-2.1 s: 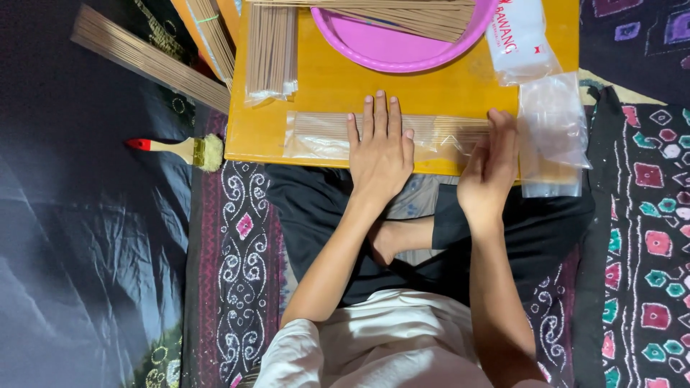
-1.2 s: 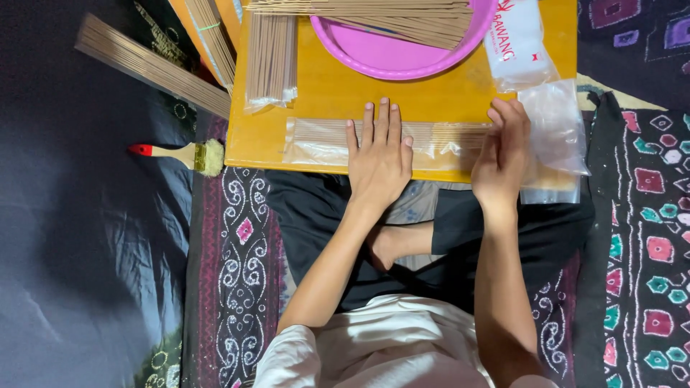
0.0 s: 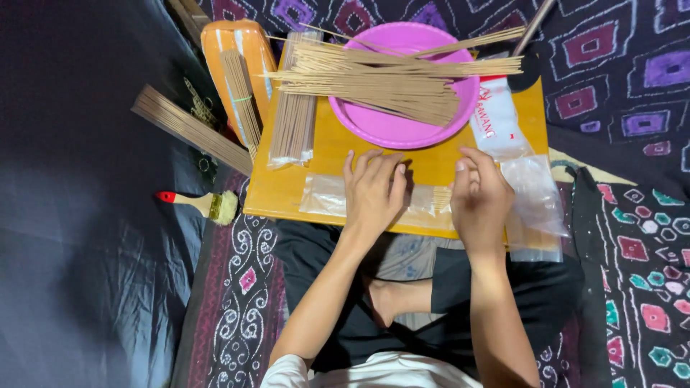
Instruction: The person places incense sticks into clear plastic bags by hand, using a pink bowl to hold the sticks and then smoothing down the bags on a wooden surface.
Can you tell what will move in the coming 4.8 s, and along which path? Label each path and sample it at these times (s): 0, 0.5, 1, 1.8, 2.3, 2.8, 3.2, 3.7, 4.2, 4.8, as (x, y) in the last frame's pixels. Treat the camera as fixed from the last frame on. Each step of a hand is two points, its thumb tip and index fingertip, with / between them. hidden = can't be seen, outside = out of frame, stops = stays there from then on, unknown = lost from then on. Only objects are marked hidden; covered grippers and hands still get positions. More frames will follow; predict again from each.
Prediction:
thin brown incense stick: hidden hidden hidden hidden hidden (392, 36) (371, 182) (397, 215) (418, 224) (407, 221)
left hand: (403, 168)/(405, 156) (373, 110)/(378, 106) (374, 99)/(379, 100) (374, 99)/(377, 93) (370, 100)/(378, 95) (388, 78)/(395, 57) (359, 181)/(361, 174) (413, 216)/(413, 209) (445, 225)/(448, 223) (429, 225)/(434, 221)
right hand: (461, 163)/(456, 154) (416, 118)/(412, 120) (416, 112)/(411, 117) (414, 103)/(411, 108) (421, 96)/(418, 97) (470, 138)/(471, 115) (424, 204)/(419, 187) (441, 218)/(436, 210) (449, 228)/(445, 218) (449, 224)/(446, 213)

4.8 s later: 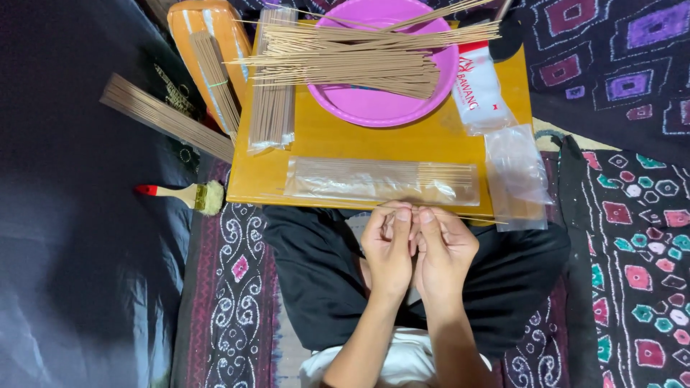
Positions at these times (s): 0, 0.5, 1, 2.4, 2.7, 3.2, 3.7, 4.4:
thin brown incense stick: (381, 209) (388, 206) (399, 201) (428, 196) (429, 194) (429, 195) (435, 193) (446, 195)
left hand: (404, 212)/(409, 207) (409, 204)/(415, 203) (398, 199)/(404, 194) (393, 197)/(398, 191) (391, 196)/(395, 191) (395, 197)/(398, 191) (389, 196)/(392, 191) (380, 195)/(385, 190)
right hand: (425, 210)/(423, 199) (426, 210)/(424, 200) (438, 205)/(436, 197) (437, 197)/(437, 191) (443, 195)/(439, 189) (429, 199)/(429, 193) (431, 198)/(425, 190) (439, 196)/(434, 190)

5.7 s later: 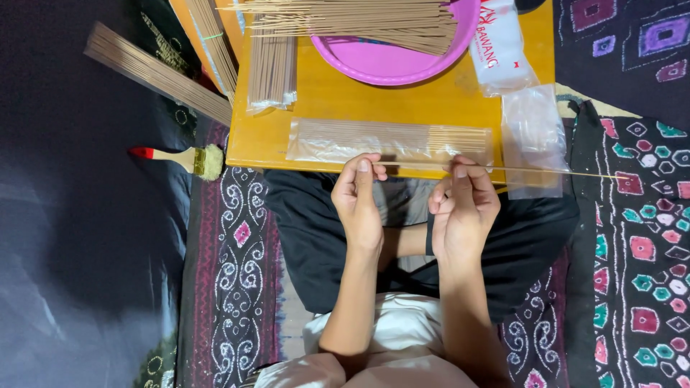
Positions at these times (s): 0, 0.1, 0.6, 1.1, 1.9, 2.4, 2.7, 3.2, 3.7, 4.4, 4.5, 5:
clear plastic bag of incense sticks: (389, 143) (389, 143) (389, 143) (369, 147) (359, 147) stops
thin brown incense stick: (498, 168) (499, 167) (557, 168) (588, 173) (582, 172) (544, 161) (524, 159) (506, 160) (512, 159) (475, 159) (475, 156) (452, 158)
left hand: (366, 161)/(380, 156) (363, 161)/(377, 156) (368, 156)/(371, 143) (352, 160)/(340, 157) (369, 155)/(371, 144) (376, 154)/(375, 151) (378, 155)/(378, 152) (382, 153)/(382, 154) stops
right hand: (463, 168)/(456, 163) (464, 167)/(456, 166) (542, 161)/(531, 161) (587, 171)/(575, 168) (569, 165)/(555, 166) (508, 160)/(497, 159) (505, 157)/(495, 154) (492, 158)/(484, 158) (529, 154)/(515, 158) (507, 155)/(489, 156) (527, 155)/(506, 154) (510, 155)/(489, 159)

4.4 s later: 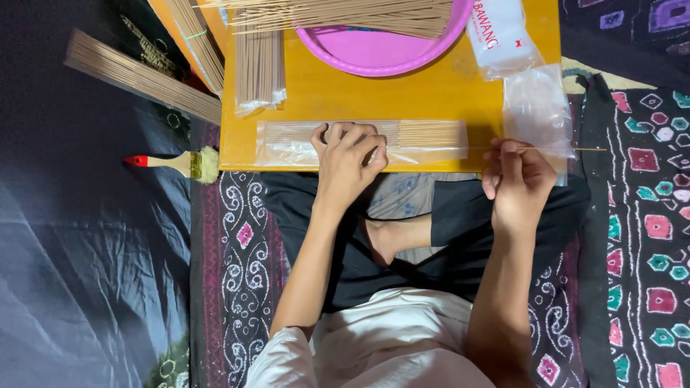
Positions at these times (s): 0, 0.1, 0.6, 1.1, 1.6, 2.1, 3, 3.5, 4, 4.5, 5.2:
thin brown incense stick: (481, 148) (481, 145) (456, 148) (449, 148) (422, 147) (410, 147) (385, 146) (363, 146) (356, 146) (346, 146) (339, 145)
right hand: (514, 142)/(495, 144) (536, 142)/(513, 141) (518, 142)/(495, 147) (538, 146)/(513, 146) (521, 146)/(499, 147) (519, 147)/(495, 148) (505, 145)/(487, 143) (483, 141)/(466, 145) (483, 146)/(484, 141) (473, 147)/(478, 149) (453, 151)/(467, 147)

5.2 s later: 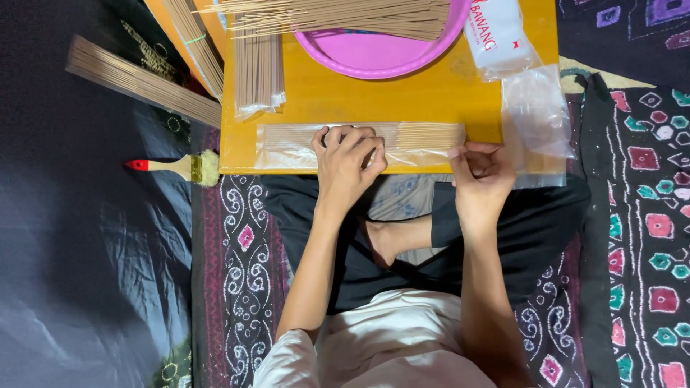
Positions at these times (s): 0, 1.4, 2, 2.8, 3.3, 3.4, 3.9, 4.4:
left hand: (383, 146)/(380, 149) (384, 148)/(382, 147) (377, 113)/(379, 110) (349, 34)/(356, 33) (347, 27)/(353, 28) (347, 28)/(353, 30) (350, 36)/(355, 34) (350, 75)/(362, 46)
right hand: (454, 152)/(468, 148) (467, 150)/(479, 135) (450, 87)/(446, 81) (397, 35)/(386, 26) (394, 35)/(382, 32) (394, 36)/(383, 34) (397, 39)/(391, 34) (449, 88)/(445, 79)

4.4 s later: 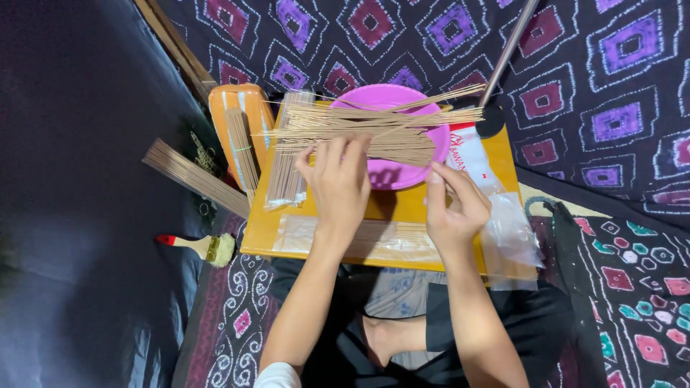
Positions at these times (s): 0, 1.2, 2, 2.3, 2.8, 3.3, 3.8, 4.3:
thin brown incense stick: hidden (414, 230) (393, 227) (399, 232) (408, 231) (417, 231) (422, 228) (426, 224)
left hand: (360, 159)/(370, 139) (409, 227)/(412, 223) (426, 229)/(425, 227) (425, 230)/(425, 226) (415, 228)/(423, 223) (411, 228)/(418, 224) (404, 223)/(409, 219) (402, 220)/(408, 217)
right hand: (434, 172)/(431, 165) (458, 230)/(451, 231) (447, 232)/(439, 233) (447, 232)/(439, 235) (449, 230)/(444, 222) (445, 229)/(441, 227) (453, 226)/(444, 226) (451, 226)/(445, 225)

